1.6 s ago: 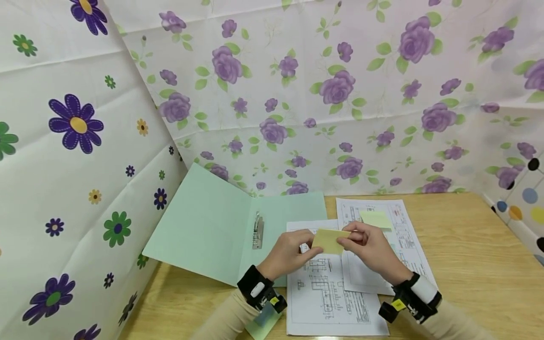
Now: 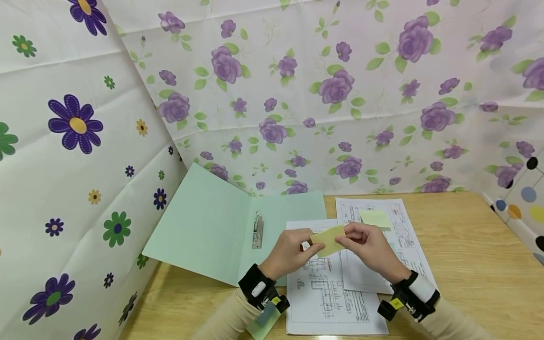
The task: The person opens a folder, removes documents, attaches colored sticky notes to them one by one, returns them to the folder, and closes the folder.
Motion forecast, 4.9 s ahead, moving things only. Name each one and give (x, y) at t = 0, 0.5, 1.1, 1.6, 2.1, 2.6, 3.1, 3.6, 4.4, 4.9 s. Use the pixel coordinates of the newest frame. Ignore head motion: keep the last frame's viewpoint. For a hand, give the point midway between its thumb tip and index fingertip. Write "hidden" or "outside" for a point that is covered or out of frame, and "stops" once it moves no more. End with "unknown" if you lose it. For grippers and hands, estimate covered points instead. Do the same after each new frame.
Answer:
yellow sticky note pad: (328, 241) (326, 242) (312, 234) (326, 242) (326, 245) (327, 243) (326, 240) (310, 227) (335, 233) (333, 236)
left hand: (317, 246) (316, 247) (305, 240) (320, 248) (318, 253) (323, 254) (315, 251) (305, 237) (328, 246) (320, 242)
right hand: (333, 238) (331, 239) (335, 228) (320, 239) (326, 239) (323, 244) (334, 232) stops

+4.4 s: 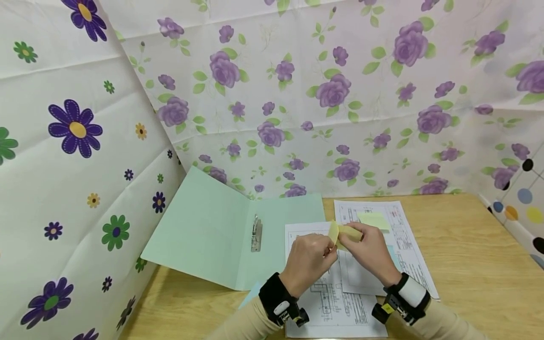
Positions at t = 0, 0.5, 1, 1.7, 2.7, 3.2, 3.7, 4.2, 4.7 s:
yellow sticky note pad: (333, 235) (332, 239) (325, 239) (315, 239) (269, 251) (256, 273) (260, 284) (264, 287) (263, 288)
left hand: (326, 248) (318, 245) (311, 245) (301, 246) (261, 257) (248, 276) (248, 285) (252, 287) (251, 278)
right hand: (334, 230) (333, 233) (335, 235) (338, 232) (348, 237) (343, 234) (346, 236) stops

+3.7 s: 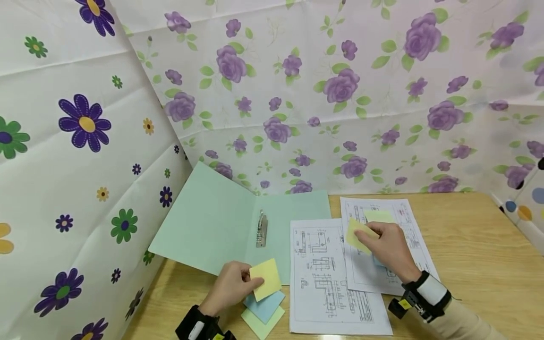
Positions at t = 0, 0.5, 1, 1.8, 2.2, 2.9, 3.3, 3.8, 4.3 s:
single yellow sticky note: (360, 236) (362, 238) (361, 236) (354, 230) (338, 242) (334, 248) (330, 262) (330, 271) (326, 249)
left hand: (253, 281) (257, 283) (256, 273) (267, 248) (301, 245) (319, 249) (311, 250) (311, 254) (305, 236)
right hand: (352, 233) (356, 236) (353, 234) (352, 230) (335, 243) (331, 248) (331, 249) (332, 253) (328, 234)

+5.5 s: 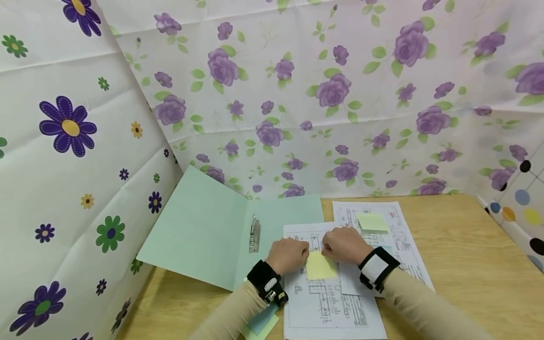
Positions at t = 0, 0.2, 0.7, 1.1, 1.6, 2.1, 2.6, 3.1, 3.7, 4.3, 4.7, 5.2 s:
right hand: (324, 249) (324, 249) (325, 247) (312, 259) (322, 264) (331, 240) (376, 226) (380, 224) (397, 223) (395, 240) (398, 236) (401, 232)

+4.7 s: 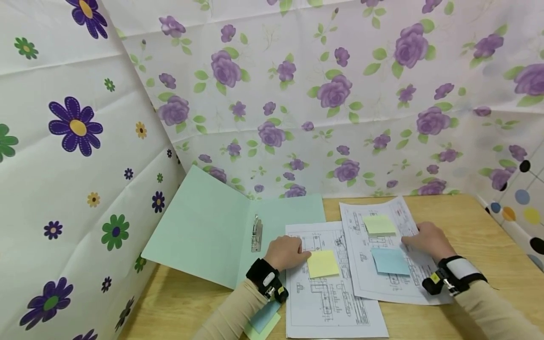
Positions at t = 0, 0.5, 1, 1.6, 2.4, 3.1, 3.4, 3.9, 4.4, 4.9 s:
drawing sheet with green and blue notes: (388, 248) (386, 246) (380, 242) (373, 236) (328, 256) (332, 265) (330, 268) stops
left hand: (299, 253) (299, 253) (298, 252) (288, 244) (267, 248) (274, 251) (278, 254) (279, 258) (281, 257) (281, 262)

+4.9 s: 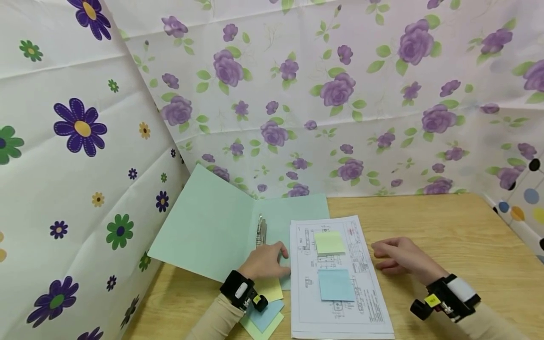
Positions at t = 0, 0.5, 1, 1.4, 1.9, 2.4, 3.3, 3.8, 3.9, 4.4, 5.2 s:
yellow sticky note pad: (269, 289) (269, 289) (269, 289) (269, 289) (269, 289) (269, 289) (269, 289) (263, 303) (264, 304) (279, 311) (292, 320)
drawing sheet with green and blue notes: (336, 270) (335, 269) (338, 266) (337, 267) (345, 249) (352, 245) (359, 243) (360, 243) (360, 242) (368, 242) (369, 234)
light green folder: (249, 236) (249, 236) (249, 236) (249, 236) (249, 236) (249, 236) (254, 239) (259, 239) (262, 240) (283, 243) (304, 246)
left hand: (285, 261) (284, 263) (287, 263) (287, 262) (285, 259) (278, 253) (254, 252) (264, 258) (266, 259) (287, 262) (306, 269)
right hand: (370, 240) (352, 242) (346, 244) (348, 245) (360, 230) (368, 225) (374, 225) (376, 224) (377, 225) (386, 223) (382, 213)

